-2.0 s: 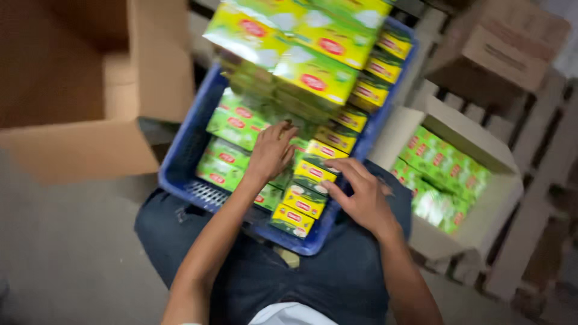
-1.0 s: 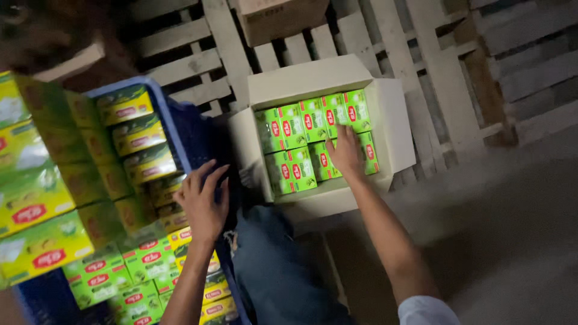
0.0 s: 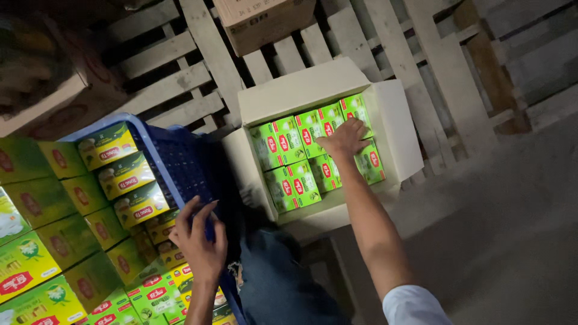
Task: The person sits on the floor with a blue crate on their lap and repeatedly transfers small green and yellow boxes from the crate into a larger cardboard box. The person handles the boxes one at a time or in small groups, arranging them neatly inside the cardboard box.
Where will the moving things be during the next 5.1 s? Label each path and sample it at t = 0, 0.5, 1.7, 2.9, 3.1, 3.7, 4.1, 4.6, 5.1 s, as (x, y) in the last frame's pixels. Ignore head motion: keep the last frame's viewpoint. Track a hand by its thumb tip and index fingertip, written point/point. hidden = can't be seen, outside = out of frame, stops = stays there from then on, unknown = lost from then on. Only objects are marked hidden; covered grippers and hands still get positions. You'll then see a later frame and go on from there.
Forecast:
small green tea box: (332, 120) (332, 121) (203, 281) outside outside outside outside outside outside
left hand: (214, 218)/(215, 204) (214, 221)/(215, 205) outside/(159, 319) (151, 324)/(135, 316) (139, 319)/(131, 320) outside outside outside outside/(129, 303)
right hand: (314, 140)/(356, 119) (322, 145)/(347, 125) (237, 282)/(215, 239) outside outside outside outside outside outside

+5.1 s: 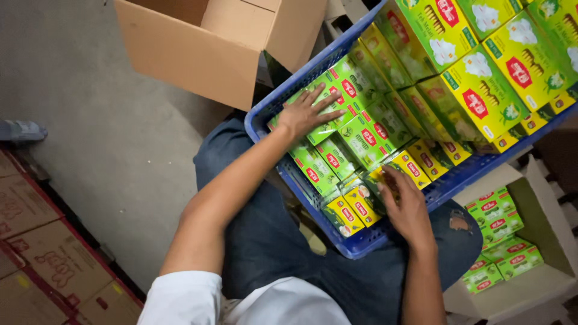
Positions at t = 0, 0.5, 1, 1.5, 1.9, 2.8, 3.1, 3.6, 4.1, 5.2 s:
small green tea box: (502, 227) (502, 227) (502, 227) (502, 227) (502, 227) (506, 227) (512, 229) (500, 232) (516, 249) (360, 178)
left hand: (308, 118)/(342, 112) (306, 141)/(337, 108) (333, 140)/(349, 109) (337, 130)/(349, 113) (367, 148)/(376, 125) (482, 195)/(503, 204) (485, 195)/(510, 205) (483, 196)/(501, 203) (459, 205)/(476, 204) (347, 193)/(370, 159)
right hand: (378, 186)/(382, 166) (371, 191)/(375, 170) (371, 193)/(376, 171) (371, 197)/(376, 174) (481, 252)/(488, 241) (488, 228)/(513, 238) (494, 226)/(527, 238) (483, 232)/(504, 244) (497, 258)/(532, 260) (347, 197)/(375, 152)

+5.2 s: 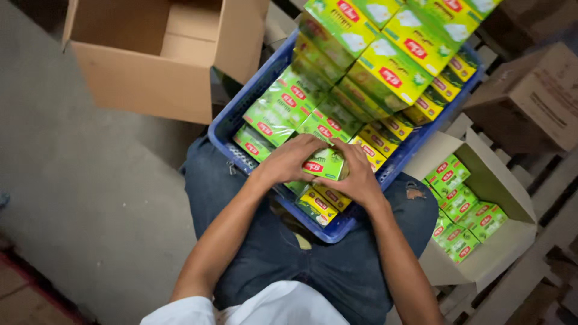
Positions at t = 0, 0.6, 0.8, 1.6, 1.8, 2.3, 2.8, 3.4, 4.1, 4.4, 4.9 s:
small green tea box: (324, 163) (315, 148) (314, 156) stops
left hand: (317, 181)/(330, 146) (297, 160)/(320, 128) (295, 163)/(322, 136) (316, 152)/(327, 144) (303, 153)/(328, 140) (311, 149)/(321, 123) (314, 141)/(314, 109) (327, 140)/(327, 113) (328, 140)/(331, 115) (330, 142)/(331, 118) (396, 165)/(401, 152)
right hand: (316, 183)/(331, 138) (387, 146)/(403, 130) (386, 145)/(401, 128) (376, 146)/(388, 129) (371, 145)/(383, 129) (361, 155)/(370, 135) (352, 154)/(360, 134) (350, 155)/(356, 136) (346, 159)/(350, 139) (351, 162)/(355, 143) (453, 242)/(457, 236)

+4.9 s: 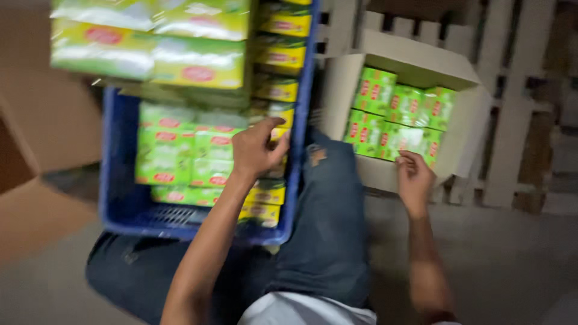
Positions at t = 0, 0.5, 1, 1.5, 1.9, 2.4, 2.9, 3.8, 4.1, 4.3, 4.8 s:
small green tea box: (439, 108) (439, 108) (438, 106) (425, 102) (402, 95) (228, 179) (174, 193) (159, 189) (164, 186) (175, 181) (164, 187)
left hand: (290, 138)/(285, 121) (345, 105)/(353, 91) (344, 106)/(351, 94) (342, 111)/(350, 100) (304, 146)/(311, 124) (237, 199)/(210, 156) (183, 210)/(165, 167) (176, 180)/(177, 175) (181, 172)/(185, 169) (182, 174)/(186, 171) (167, 189)/(175, 179)
right hand: (401, 160)/(401, 153) (425, 131)/(446, 126) (415, 119)/(446, 122) (412, 120)/(444, 108) (392, 118)/(438, 84) (244, 200)/(228, 154) (205, 199)/(189, 149) (228, 146)/(228, 122) (227, 148)/(227, 124) (228, 149)/(230, 126) (240, 145)/(242, 123)

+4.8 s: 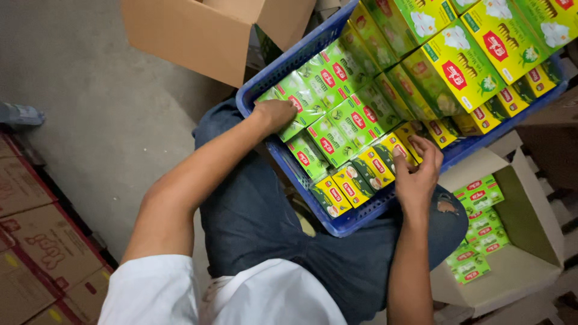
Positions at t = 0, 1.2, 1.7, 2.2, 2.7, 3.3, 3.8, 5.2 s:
small green tea box: (471, 270) (471, 270) (471, 270) (483, 269) (464, 245) (534, 248) (461, 184) (321, 167)
left hand: (280, 117)/(290, 115) (319, 131)/(321, 124) (444, 186)/(466, 181) (446, 181)/(459, 181) (447, 187)/(464, 193) (429, 194)/(441, 196) (380, 182)/(378, 160) (316, 159)/(334, 158)
right hand: (396, 151)/(414, 137) (469, 225)/(485, 217) (455, 255)/(474, 266) (457, 251)/(488, 250) (444, 251)/(471, 252) (505, 255)/(553, 260) (441, 210)/(506, 171) (399, 150)/(424, 127)

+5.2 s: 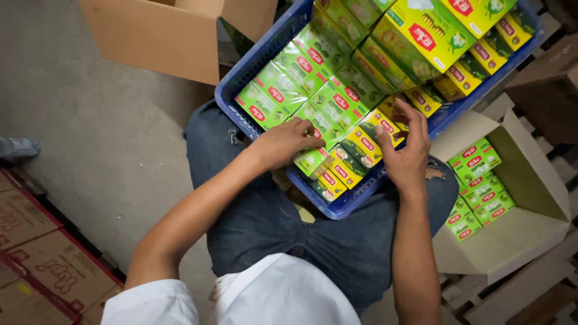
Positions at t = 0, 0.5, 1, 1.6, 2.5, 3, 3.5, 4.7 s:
left hand: (303, 148)/(320, 145) (296, 142)/(314, 143) (315, 144)/(323, 139) (309, 146)/(320, 143) (323, 125)/(310, 88) (326, 122)/(310, 88) (340, 124)/(344, 84) (358, 98)/(360, 73)
right hand: (379, 126)/(401, 99) (378, 129)/(396, 105) (369, 133)/(386, 107) (360, 142)/(376, 116) (358, 148)/(371, 126) (349, 157)/(360, 131) (357, 161)/(364, 133) (384, 155)/(394, 131)

